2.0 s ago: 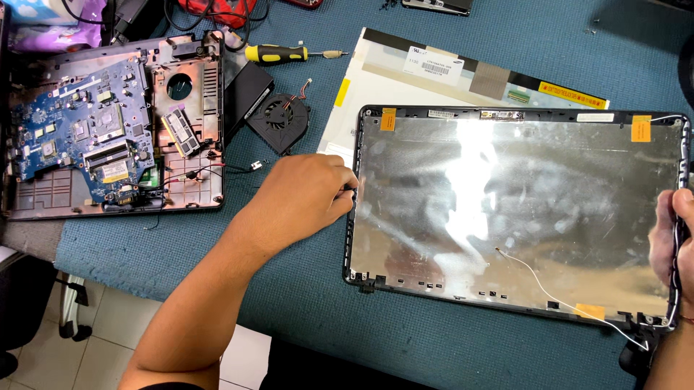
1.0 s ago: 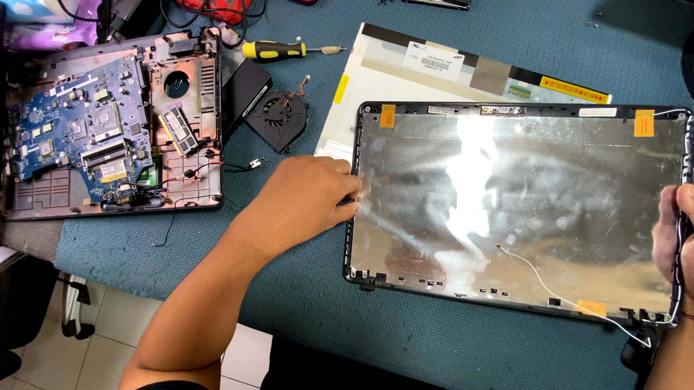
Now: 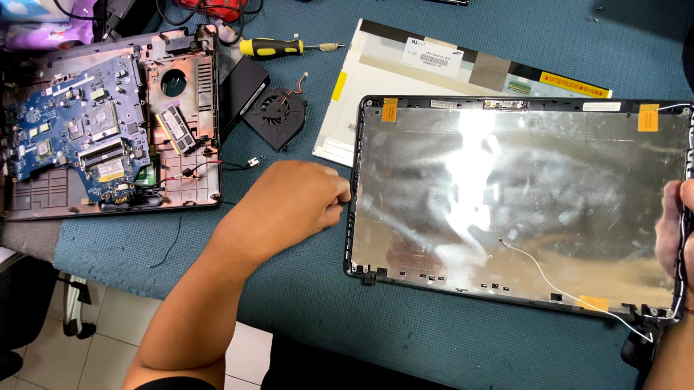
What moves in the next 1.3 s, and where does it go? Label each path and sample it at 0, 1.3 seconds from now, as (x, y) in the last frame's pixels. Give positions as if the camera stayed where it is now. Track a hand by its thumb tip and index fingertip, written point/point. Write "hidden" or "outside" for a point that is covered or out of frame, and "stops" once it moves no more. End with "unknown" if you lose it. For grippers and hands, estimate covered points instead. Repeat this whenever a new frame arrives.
thin black antenna wire: (177, 233) (203, 252)
left hand: (334, 209)/(336, 205) (349, 219)/(346, 216)
right hand: (674, 198)/(677, 196) (693, 187)/(690, 189)

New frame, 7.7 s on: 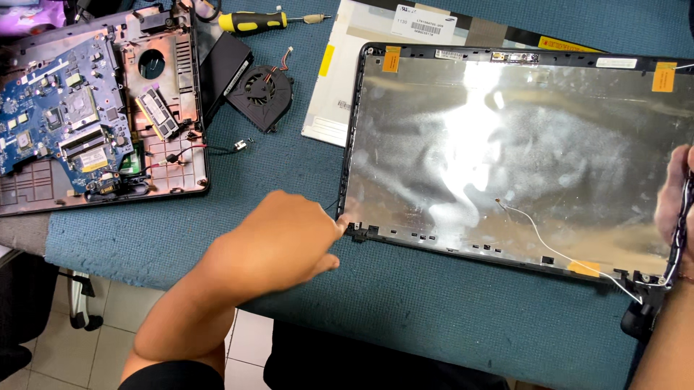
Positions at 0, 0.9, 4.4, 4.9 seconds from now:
black laptop lid with foil lining: (516, 164) (515, 158) (503, 272) (500, 209)
thin black antenna wire: (329, 207) (239, 272) hidden (296, 330)
left hand: (331, 261)/(341, 225) (325, 235)/(329, 237) (300, 204)/(314, 183) (275, 182)/(295, 178)
right hand: (693, 155)/(683, 147) outside/(688, 153) outside outside

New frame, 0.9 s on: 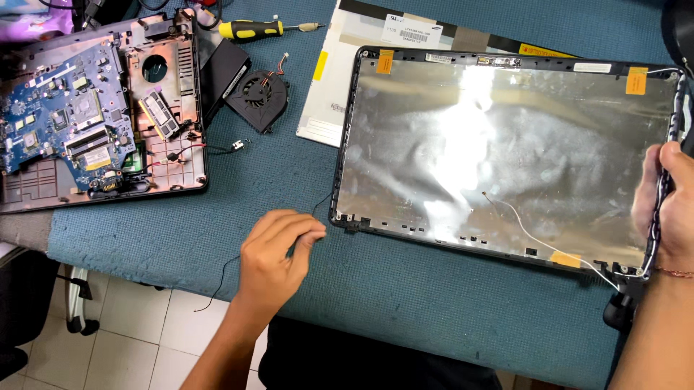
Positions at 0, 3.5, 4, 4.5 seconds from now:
black laptop lid with foil lining: (502, 159) (486, 264) (483, 204) (506, 114)
thin black antenna wire: (233, 260) hidden (286, 308) (286, 308)
left hand: (316, 228)/(321, 231) (293, 199)/(305, 178) (268, 176)/(287, 172) (305, 156)/(299, 114)
right hand: (674, 145)/(662, 153) outside/(688, 260) outside outside/(681, 133)

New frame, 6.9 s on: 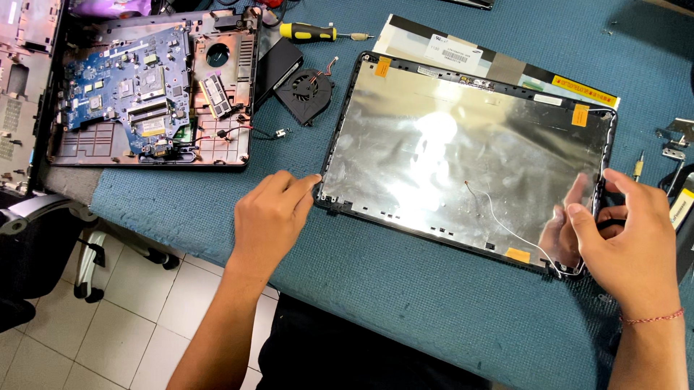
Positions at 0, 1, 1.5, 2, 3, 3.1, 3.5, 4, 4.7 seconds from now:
thin black antenna wire: (307, 280) (307, 280) (309, 245) (312, 211) (308, 202) (309, 202) (301, 216) (296, 214) (300, 233)
left hand: (307, 184)/(317, 181) (321, 217)/(315, 189) (302, 201)/(313, 188) (312, 201)/(326, 188) (315, 191)/(319, 191) (319, 192)/(320, 192) (316, 206)/(316, 200) (304, 201)/(306, 201) (319, 222)/(313, 213)

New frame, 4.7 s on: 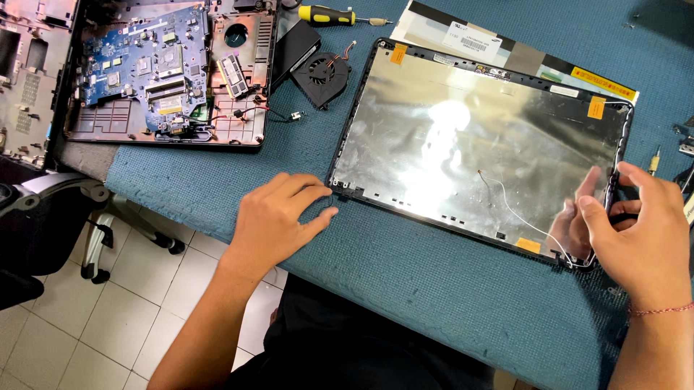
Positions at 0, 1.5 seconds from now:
thin black antenna wire: (320, 206) (389, 252)

